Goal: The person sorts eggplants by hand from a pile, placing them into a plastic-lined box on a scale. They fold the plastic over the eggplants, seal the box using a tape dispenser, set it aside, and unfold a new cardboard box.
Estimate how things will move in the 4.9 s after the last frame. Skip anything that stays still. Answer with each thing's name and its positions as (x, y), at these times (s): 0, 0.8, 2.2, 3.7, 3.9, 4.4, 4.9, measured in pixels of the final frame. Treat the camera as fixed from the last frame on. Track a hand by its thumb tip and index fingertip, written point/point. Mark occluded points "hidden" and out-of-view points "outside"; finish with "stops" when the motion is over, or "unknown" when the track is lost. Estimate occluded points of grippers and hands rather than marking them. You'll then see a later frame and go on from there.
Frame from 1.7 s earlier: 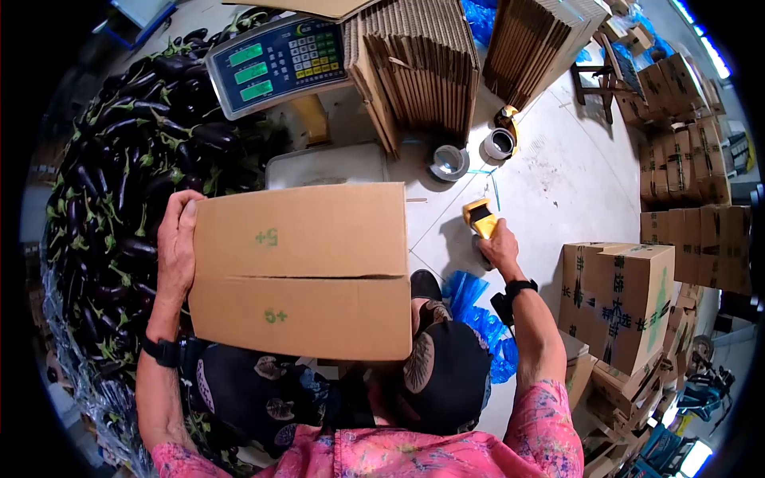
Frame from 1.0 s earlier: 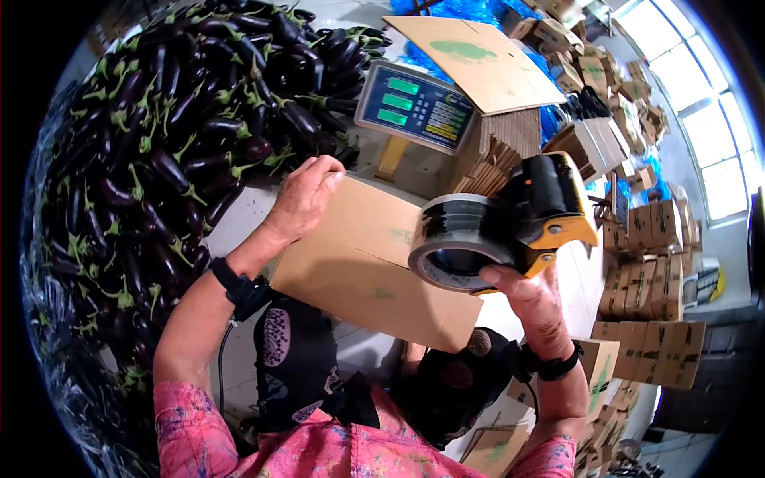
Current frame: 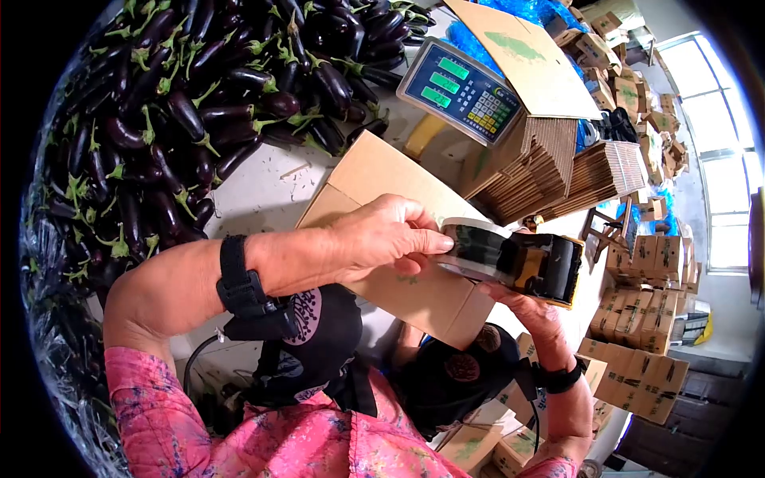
brown cardboard box: (394, 239) (394, 239) (394, 239) (393, 245) (369, 234) (396, 238) (420, 252)
yellow tape dispenser with tape roll: (512, 259) (487, 244) (410, 213) (406, 212) (399, 209) (490, 272) (514, 312)
left hand: (450, 240)/(441, 245) (411, 215)/(403, 226) (273, 147)/(268, 155) (352, 173)/(353, 161) (367, 125)/(374, 127) (383, 149)/(382, 125) (389, 150)/(385, 128)
right hand: (480, 292)/(509, 234) (462, 278)/(473, 233) (404, 257)/(426, 185) (396, 238)/(416, 188) (397, 238)/(417, 189) (505, 304)/(526, 273) (521, 334)/(538, 309)

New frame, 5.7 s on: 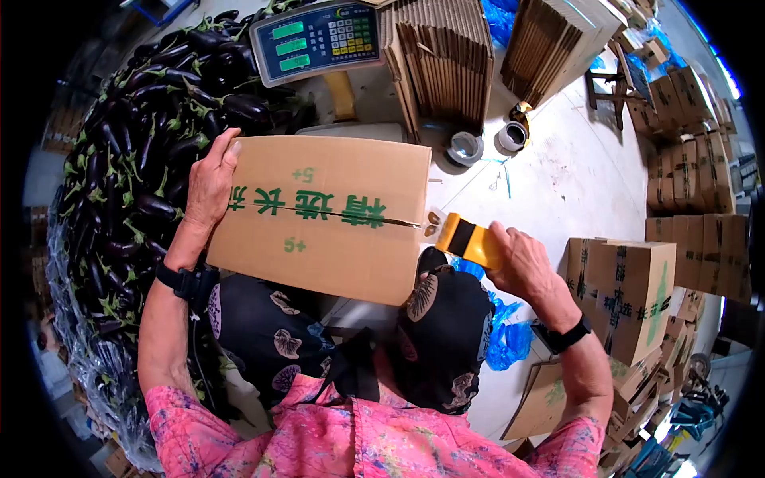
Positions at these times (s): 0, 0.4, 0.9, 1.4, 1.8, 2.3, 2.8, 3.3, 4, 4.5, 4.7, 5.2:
brown cardboard box: (320, 216) (320, 207) (344, 191) (297, 199) (263, 244) (279, 242) (257, 229) (281, 195) (298, 215) (341, 220) (347, 227) (351, 239)
yellow tape dispenser with tape roll: (471, 243) (444, 205) (502, 215) stops
left hand: (235, 144)/(236, 130) (232, 145)/(233, 129) (230, 140)/(232, 130) (199, 149)/(206, 142) (181, 183)/(200, 189) (238, 200)/(234, 177) (208, 207)/(225, 184) (231, 191)/(246, 175) (246, 199)/(260, 172) (272, 198)/(276, 195) (288, 208)/(297, 199) (271, 222)/(276, 222)
right hand: (496, 263)/(497, 238) (456, 214)/(457, 193) (472, 149)/(468, 137) (405, 163)/(398, 172) (382, 109)/(369, 90) (295, 349)/(290, 337) (399, 117)/(431, 108) (399, 88)/(413, 82) (343, 171)/(360, 160) (414, 164)/(398, 175) (380, 180)/(378, 182) (536, 248)/(540, 247)

